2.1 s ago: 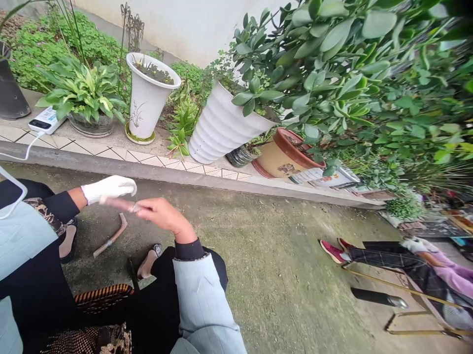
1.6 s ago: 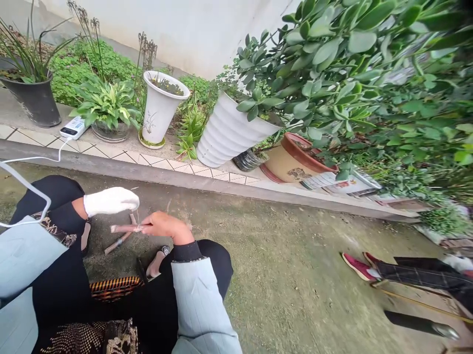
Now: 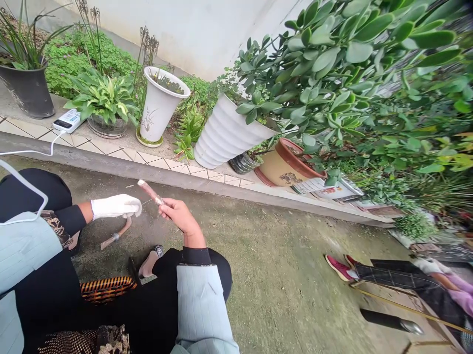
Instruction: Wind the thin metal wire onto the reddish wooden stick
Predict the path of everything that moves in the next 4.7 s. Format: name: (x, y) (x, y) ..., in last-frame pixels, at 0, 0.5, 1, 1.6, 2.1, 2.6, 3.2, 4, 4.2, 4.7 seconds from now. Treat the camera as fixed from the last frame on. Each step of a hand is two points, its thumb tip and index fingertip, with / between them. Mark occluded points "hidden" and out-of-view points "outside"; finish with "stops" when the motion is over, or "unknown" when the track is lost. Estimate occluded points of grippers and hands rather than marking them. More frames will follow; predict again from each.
straight reddish wooden stick: (163, 206) (153, 231) (171, 201) (169, 201) (155, 210) (147, 221) (154, 227) (154, 212) (172, 197) (157, 209)
thin metal wire: (150, 202) (142, 225) (153, 207) (152, 201) (147, 206) (141, 217) (142, 222) (146, 208) (154, 201) (149, 204)
right hand: (157, 210)/(154, 211) (148, 233)/(148, 236) (166, 196)/(163, 198) (161, 201)/(158, 202) (151, 213)/(147, 213) (147, 224)/(143, 224) (149, 230)/(148, 233) (151, 217)/(147, 216) (167, 196)/(163, 195) (153, 212)/(148, 212)

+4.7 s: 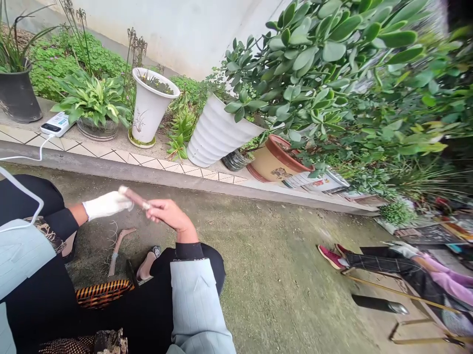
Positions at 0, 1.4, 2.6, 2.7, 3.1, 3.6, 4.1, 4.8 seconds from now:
straight reddish wooden stick: (151, 209) (136, 233) (142, 229) (156, 205) (151, 228) (157, 213) (149, 207) (155, 206)
thin metal wire: (143, 206) (131, 221) (135, 223) (143, 203) (137, 222) (143, 211) (139, 206) (143, 205)
left hand: (133, 207)/(129, 212) (130, 204)/(129, 209) (132, 209)/(129, 214) (134, 212)/(131, 217) (132, 214)/(127, 218) (134, 222)/(127, 227) (134, 217)/(129, 222) (134, 214)/(131, 219)
right hand: (147, 213)/(142, 213) (137, 238)/(131, 239) (142, 234)/(136, 233) (150, 208)/(146, 209) (144, 232)/(145, 235) (149, 214)/(150, 216) (144, 211)/(142, 213) (147, 211)/(144, 213)

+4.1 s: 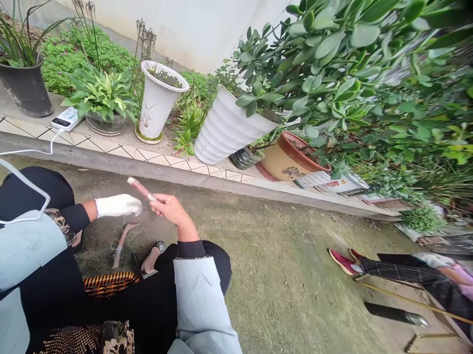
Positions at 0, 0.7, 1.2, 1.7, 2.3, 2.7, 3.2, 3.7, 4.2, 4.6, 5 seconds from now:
straight reddish wooden stick: (155, 202) (162, 201) (143, 227) (155, 222) (157, 219) (151, 208) (142, 226) (156, 214) (148, 215) (153, 215) (143, 233)
thin metal wire: (146, 201) (150, 199) (138, 220) (141, 215) (145, 216) (141, 206) (131, 222) (143, 217) (139, 212) (139, 212) (135, 230)
left hand: (141, 211)/(136, 216) (141, 208)/(137, 213) (138, 211)/(131, 214) (134, 211)/(129, 216) (134, 218)/(126, 221) unknown
right hand: (150, 205)/(148, 207) (153, 205)/(150, 208) (141, 233)/(140, 234) (148, 224)/(148, 224) (151, 222)/(152, 221) (146, 212)/(143, 214) (134, 229)/(135, 229) (150, 214)/(150, 216) (141, 221)/(141, 226) (146, 214)/(145, 215) (140, 237)/(139, 239)

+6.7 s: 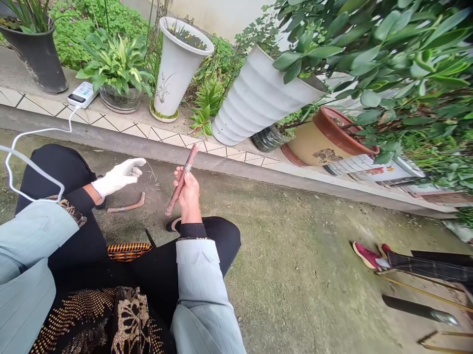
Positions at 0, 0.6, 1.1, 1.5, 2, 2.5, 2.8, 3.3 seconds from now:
straight reddish wooden stick: (182, 180) (178, 179) (175, 182) (178, 185) (173, 180) (165, 199) (167, 198) (169, 196)
thin metal wire: (154, 175) (150, 177) (157, 181) (156, 183) (157, 179) (152, 191) (153, 191) (156, 186)
left hand: (138, 181)/(144, 164) (145, 184)/(147, 180) (152, 194)/(152, 195) (147, 188)/(144, 192) (145, 194)/(150, 193) (141, 203)/(145, 206) (142, 202)/(145, 203) (143, 191)/(147, 188)
right hand: (185, 171)/(181, 168) (181, 170)/(177, 167) (180, 173)/(176, 170) (181, 176)/(178, 174) (173, 174)/(169, 172) (162, 184)/(159, 186) (165, 184)/(163, 185) (170, 183)/(167, 183)

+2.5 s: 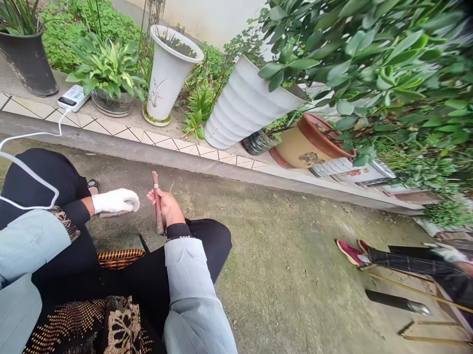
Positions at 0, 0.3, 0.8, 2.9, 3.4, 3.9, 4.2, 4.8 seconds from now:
straight reddish wooden stick: (157, 203) (160, 202) (162, 200) (270, 192) (211, 150) (201, 151) (195, 155) (174, 165)
thin metal wire: (145, 195) (145, 195) (149, 190) (179, 174) (181, 156) (179, 153) (177, 156) (161, 170)
left hand: (133, 208)/(137, 211) (134, 207)/(137, 208) (135, 196)/(139, 192) unknown
right hand: (154, 188)/(152, 190) (158, 188)/(155, 189) (163, 186)/(159, 187) (277, 186)/(271, 185) (216, 141)/(211, 140) (208, 141)/(204, 139) (197, 144)/(196, 146) (164, 167)/(159, 164)

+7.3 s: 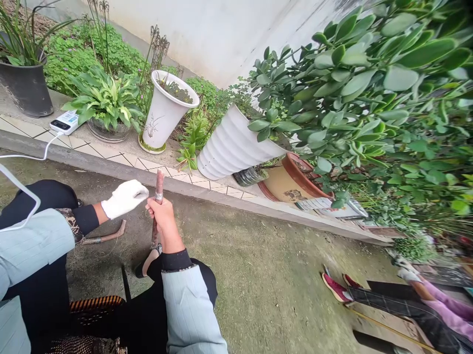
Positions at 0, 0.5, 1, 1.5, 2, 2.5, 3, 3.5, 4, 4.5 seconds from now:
straight reddish wooden stick: (157, 209) (160, 211) (160, 216) (158, 218) (187, 214) (155, 243) (172, 205) (158, 230) (165, 222) (167, 203)
thin metal wire: (152, 197) (155, 191) (154, 200) (151, 203) (159, 200) (140, 225) (156, 209) (145, 225) (152, 218) (154, 201)
left hand: (145, 196)/(144, 197) (145, 190)/(145, 191) (145, 200)/(146, 201) (146, 206)/(144, 210) (132, 209)/(130, 213) (134, 203)/(133, 207) (141, 223)/(136, 229) (139, 217)/(133, 219) (139, 214)/(135, 218) (146, 208)/(142, 214)
right hand: (146, 200)/(148, 202) (152, 200)/(156, 202) (151, 205)/(156, 206) (148, 206)/(151, 208) (189, 197)/(185, 198) (153, 250)/(149, 247) (165, 205)/(162, 202) (152, 237)/(152, 237) (168, 229)/(154, 224) (158, 201)/(158, 201)

